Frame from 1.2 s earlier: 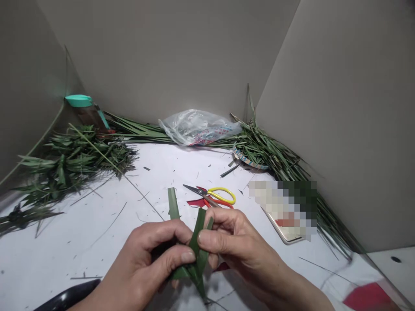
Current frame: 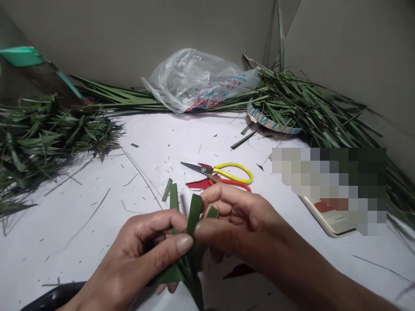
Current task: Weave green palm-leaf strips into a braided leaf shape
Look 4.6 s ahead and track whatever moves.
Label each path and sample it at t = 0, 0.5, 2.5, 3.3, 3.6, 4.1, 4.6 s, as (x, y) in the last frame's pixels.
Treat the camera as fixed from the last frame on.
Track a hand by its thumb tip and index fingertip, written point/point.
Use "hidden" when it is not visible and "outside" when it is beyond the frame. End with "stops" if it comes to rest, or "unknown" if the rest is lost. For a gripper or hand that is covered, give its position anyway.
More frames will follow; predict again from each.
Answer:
green palm-leaf weave: (188, 259) (195, 256) (183, 246) (184, 262) (179, 256) (178, 248) (184, 244)
left hand: (198, 234)/(191, 255) (194, 232)/(187, 191) (188, 228)/(186, 231) (198, 244)/(199, 255) (200, 240)/(198, 245) (192, 225)/(196, 235) (189, 227)/(196, 228)
right hand: (192, 229)/(201, 227) (200, 216)/(201, 224) (192, 237)/(184, 227) (190, 229)/(195, 246) (192, 218)/(196, 214) (193, 214)/(195, 229) (194, 209)/(203, 226)

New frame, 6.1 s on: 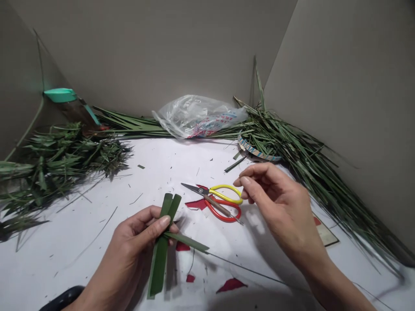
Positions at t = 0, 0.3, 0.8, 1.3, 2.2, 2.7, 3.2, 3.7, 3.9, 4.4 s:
green palm-leaf weave: (163, 238) (160, 237) (118, 221) (68, 190) (119, 215) (147, 232) (161, 236) (179, 242) (181, 244) (186, 252)
wooden-handled awl: (219, 207) (219, 207) (219, 207) (219, 207) (219, 207) (218, 210) (218, 212) (218, 216) (214, 220) (217, 221)
scissors with yellow and red handles: (214, 196) (214, 196) (214, 196) (214, 196) (214, 196) (215, 186) (216, 193) stops
left hand: (177, 215)/(169, 223) (177, 216)/(168, 220) (140, 206)/(130, 207) (81, 181)/(69, 181) (134, 209)/(124, 203) (165, 222)/(153, 214) unknown
right hand: (246, 177)/(244, 180) (247, 171)/(245, 172) (233, 181)/(229, 183) (212, 200)/(205, 202) (230, 202)/(220, 202) (219, 202)/(211, 206) (222, 196)/(207, 195) (192, 230)/(193, 230) (189, 230)/(194, 236) (192, 233)/(204, 241)

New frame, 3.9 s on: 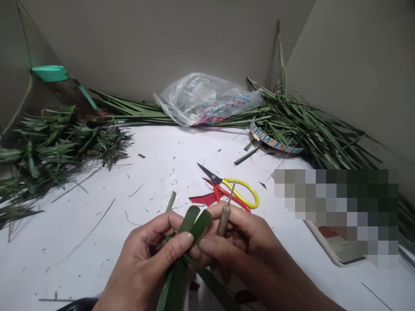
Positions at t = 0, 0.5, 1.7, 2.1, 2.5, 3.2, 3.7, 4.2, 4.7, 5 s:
green palm-leaf weave: (184, 254) (190, 264) (170, 254) (162, 257) (166, 258) (170, 258) (177, 257) stops
wooden-handled awl: (223, 220) (226, 221) (223, 208) (235, 218) (244, 229) (238, 223) (239, 215) (241, 218) (237, 216) (235, 210)
left hand: (198, 232)/(194, 245) (208, 241)/(204, 253) (191, 226)/(186, 235) (182, 232)/(178, 249) (186, 232)/(180, 248) (186, 238)/(181, 249) (186, 239)/(191, 234) (188, 242)/(188, 245) (190, 241)/(192, 242) (194, 239)/(193, 243)
right hand: (194, 236)/(200, 246) (198, 238)/(213, 250) (210, 218)/(215, 173) (207, 223)/(207, 244) (203, 231)/(207, 239) (196, 232)/(193, 239) (203, 227)/(202, 223) (202, 232)/(203, 228) (200, 232)/(202, 226) (202, 220)/(206, 225)

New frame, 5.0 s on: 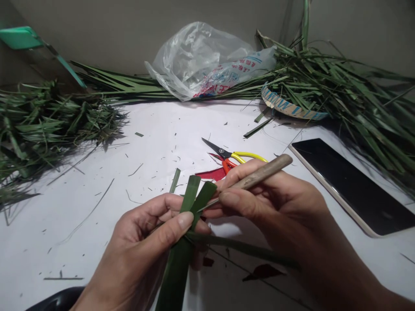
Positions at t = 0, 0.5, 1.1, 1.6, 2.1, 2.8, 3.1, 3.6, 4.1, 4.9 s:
wooden-handled awl: (251, 180) (257, 181) (261, 181) (256, 186) (254, 186) (255, 186) (256, 186) (257, 190) (257, 190) (259, 207)
left hand: (203, 213)/(203, 217) (195, 212)/(199, 221) (199, 207)/(200, 211) (199, 207)/(202, 213) (196, 208)/(200, 217) (192, 214)/(196, 215) (192, 214)/(198, 215) (186, 186)/(194, 188) (195, 214)/(198, 218) (197, 214)/(195, 228)
right hand: (213, 187)/(220, 192) (215, 194)/(218, 197) (217, 193)/(224, 201) (216, 199)/(215, 203) (215, 201)/(211, 207) (215, 198)/(216, 209) (218, 198)/(215, 203) (218, 211)/(212, 210) (217, 199)/(212, 209) (213, 231)/(196, 230)

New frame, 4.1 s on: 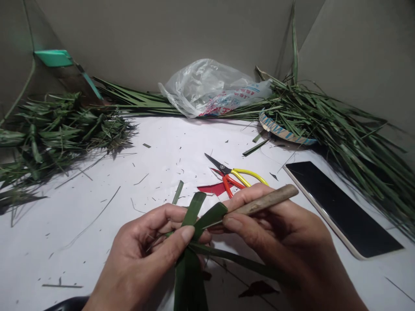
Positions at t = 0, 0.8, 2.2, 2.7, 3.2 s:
green palm-leaf weave: (189, 246) (187, 247) (188, 262) (187, 247) (192, 249)
wooden-handled awl: (254, 206) (255, 221) hidden (246, 243) (254, 207)
left hand: (199, 225)/(201, 230) (201, 225)/(198, 238) (203, 230)/(187, 250) (201, 218)/(201, 231) (203, 229)/(205, 237)
right hand: (221, 212)/(218, 220) (216, 241)/(203, 239) (210, 285)/(187, 268) (216, 250)/(209, 246) (225, 220)/(219, 216)

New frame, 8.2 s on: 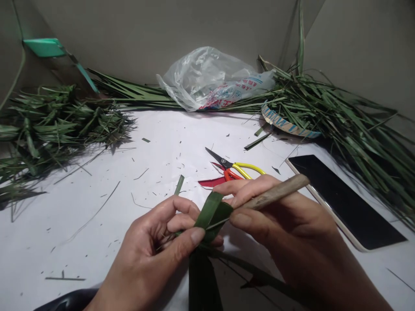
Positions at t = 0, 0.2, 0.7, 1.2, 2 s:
wooden-handled awl: (263, 200) (268, 198) (260, 201) (259, 201) (264, 210)
right hand: (226, 213)/(234, 210) (226, 208)/(235, 209) (221, 214)/(228, 215) (222, 218)/(228, 218) (221, 218)/(219, 223)

